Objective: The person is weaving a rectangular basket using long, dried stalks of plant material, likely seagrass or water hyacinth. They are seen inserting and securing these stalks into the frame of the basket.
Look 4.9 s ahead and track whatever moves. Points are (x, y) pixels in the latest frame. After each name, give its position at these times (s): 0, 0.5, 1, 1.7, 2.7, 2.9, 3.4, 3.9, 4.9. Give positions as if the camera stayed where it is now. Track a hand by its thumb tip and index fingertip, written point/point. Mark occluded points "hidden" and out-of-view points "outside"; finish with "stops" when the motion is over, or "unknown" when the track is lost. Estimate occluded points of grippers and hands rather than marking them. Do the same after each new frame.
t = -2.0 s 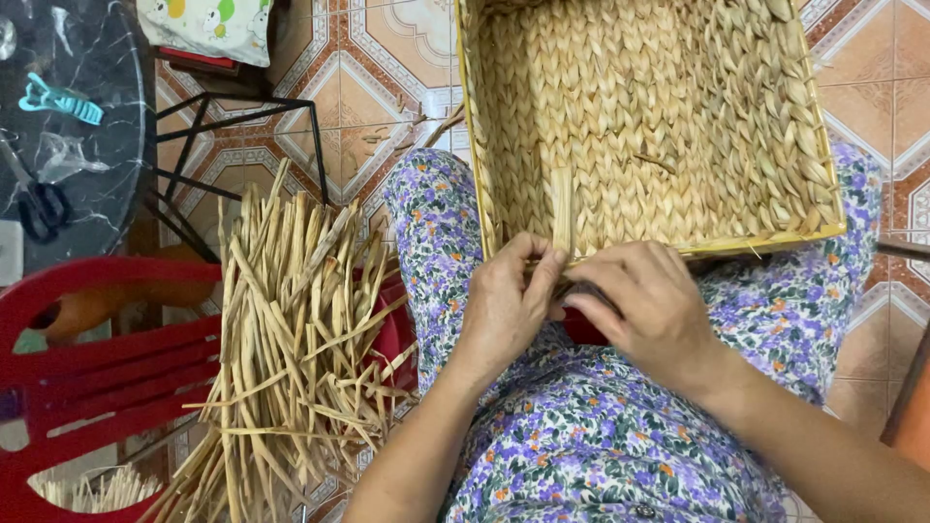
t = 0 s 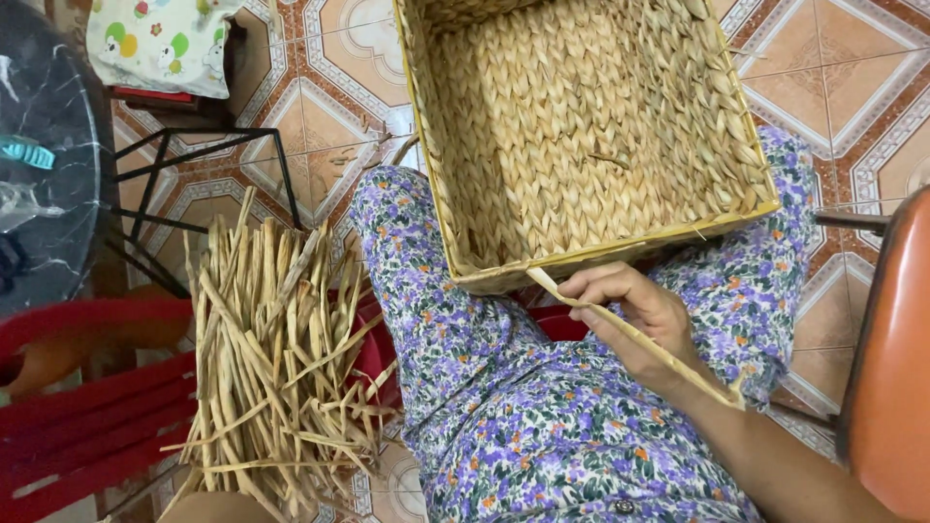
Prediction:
woven rectangular basket: (574, 131) (562, 139) (553, 136) (553, 130) (558, 136) stops
flat dried stalk strip: (639, 340) (626, 343) (615, 347) (570, 336) (535, 236) (544, 255) (537, 260) (532, 254) (545, 344)
right hand: (582, 314)/(582, 302) (573, 322)/(576, 311) (567, 322)/(569, 310) (528, 333)/(525, 307) (532, 222)/(520, 221) (527, 252)/(520, 249) (521, 273)/(519, 268) (531, 274)/(533, 278) (604, 343)/(574, 321)

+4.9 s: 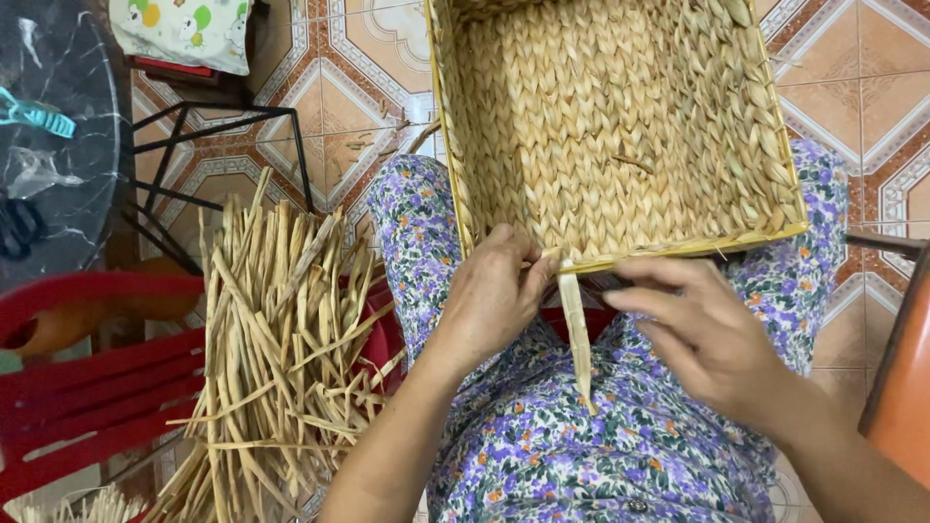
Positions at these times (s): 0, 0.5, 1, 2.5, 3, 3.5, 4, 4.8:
flat dried stalk strip: (577, 334) (670, 336) (575, 173) (571, 237) (560, 232) (611, 318) (683, 278) (601, 275)
left hand: (552, 262)/(532, 270) (547, 284)/(549, 266) (570, 271)/(546, 261) (557, 277)/(541, 262) (553, 255)/(538, 259) (562, 258)/(543, 261) (579, 296)/(567, 263) (575, 281)/(586, 269)
right hand: (642, 336)/(616, 311) (620, 338)/(612, 325) (569, 137)/(591, 47) (557, 270)/(553, 253) (559, 298)/(556, 282) (620, 312)/(603, 286) (638, 268)/(623, 258) (607, 288)/(598, 284)

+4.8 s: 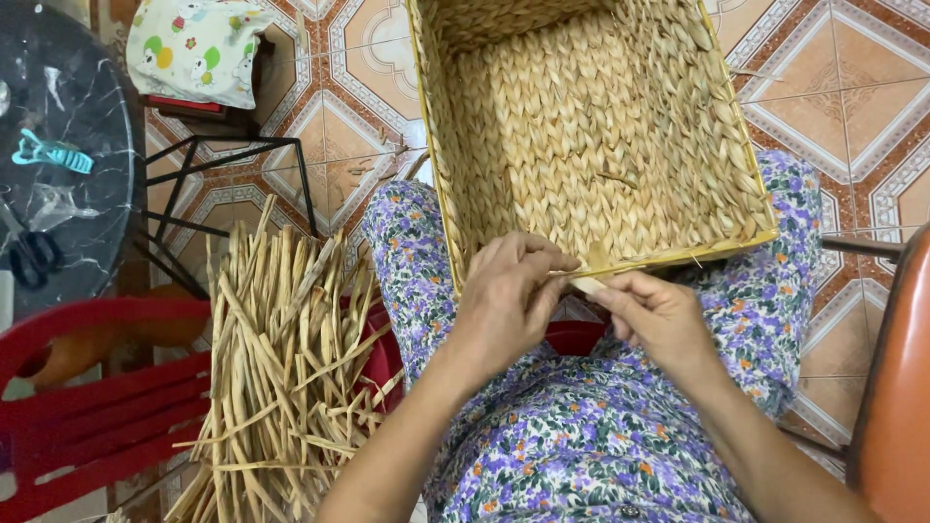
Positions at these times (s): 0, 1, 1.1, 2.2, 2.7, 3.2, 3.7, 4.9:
flat dried stalk strip: (591, 285) (612, 311) (611, 308) (622, 302) (636, 228) (615, 283) (654, 249) (655, 256)
left hand: (565, 291)/(574, 279) (561, 362)/(618, 309) (565, 323)/(579, 282) (560, 287)/(588, 269) (615, 268)/(601, 257) (616, 260)/(605, 279) (633, 276)/(622, 264) (641, 265)/(625, 258)
right hand: (600, 297)/(591, 294) (616, 334)/(619, 313) (633, 333)/(633, 320) (634, 299)/(629, 309) (692, 277)/(659, 276) (626, 299)/(625, 285) (702, 261)/(673, 273) (714, 264)/(681, 264)

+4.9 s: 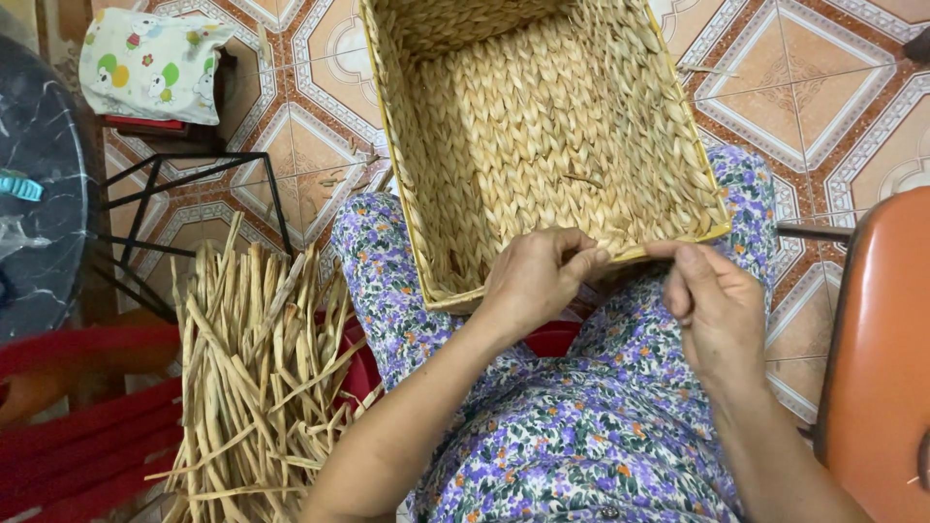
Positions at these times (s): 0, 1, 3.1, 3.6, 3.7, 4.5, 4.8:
flat dried stalk strip: (622, 247) (615, 267) hidden (624, 276) (624, 283) stops
long flat dried stalk strip: hidden hidden hidden (865, 300) (862, 274) outside (691, 287)
left hand: (608, 257)/(593, 251) (604, 277)/(609, 245) (595, 262)/(588, 260) (601, 274)/(609, 267) (600, 276)/(612, 264) (590, 269)/(601, 252) (576, 276)/(605, 234)
right hand: (679, 251)/(648, 253) (634, 268)/(624, 277) unknown

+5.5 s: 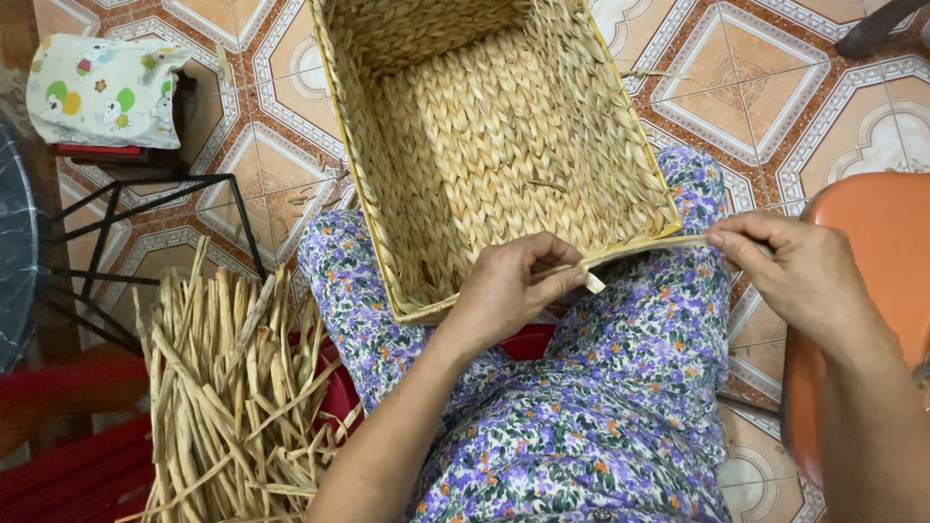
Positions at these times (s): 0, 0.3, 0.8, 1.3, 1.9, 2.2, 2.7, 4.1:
long flat dried stalk strip: (654, 245) (668, 259) (772, 216) (708, 205) (716, 207) (713, 205) (730, 216) (763, 270)
left hand: (582, 277)/(575, 254) (558, 249)/(555, 250) (545, 258)/(554, 243) (589, 302)/(572, 272) (570, 275)/(570, 264) (568, 269)/(557, 267) (559, 263)/(550, 261) (552, 248)/(544, 255)
right hand: (721, 242)/(718, 235) (770, 276)/(767, 269) (830, 194)/(806, 200) (738, 187)/(718, 183) (755, 187)/(741, 182) (748, 183)/(731, 181) (753, 214)/(718, 215) (608, 258)/(615, 242)

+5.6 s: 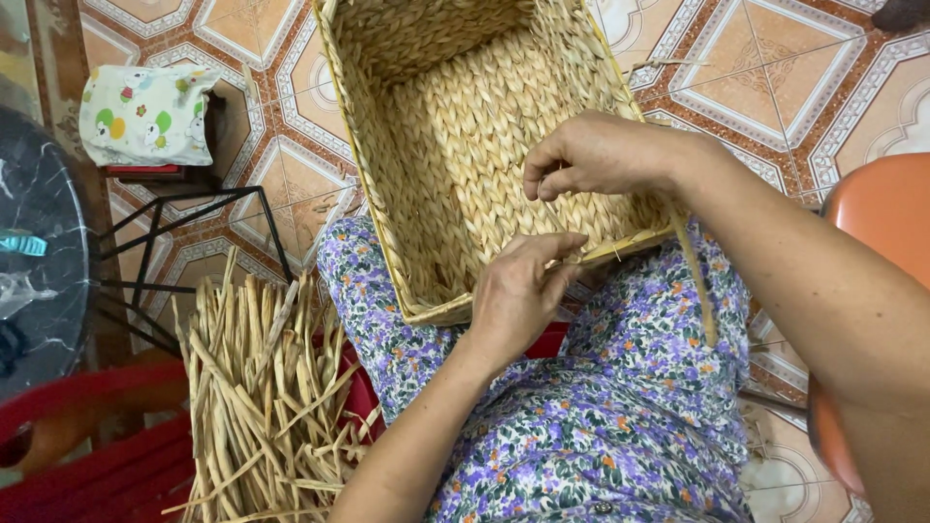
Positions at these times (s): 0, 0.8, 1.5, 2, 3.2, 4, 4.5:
long flat dried stalk strip: (680, 232) (662, 248) (695, 289) (681, 289) (663, 234) (650, 237) (646, 235)
left hand: (577, 271)/(576, 242) (574, 267)/(568, 254) (560, 259)/(573, 244) (562, 261)/(563, 253) (569, 261)/(575, 248) (576, 263)/(582, 249) (564, 265)/(582, 250)
right hand: (539, 201)/(532, 198) (555, 200)/(550, 202) (589, 245)/(596, 247) (595, 247)/(597, 246) (600, 295)/(602, 296) (619, 285)/(609, 286) (647, 304)/(638, 324)

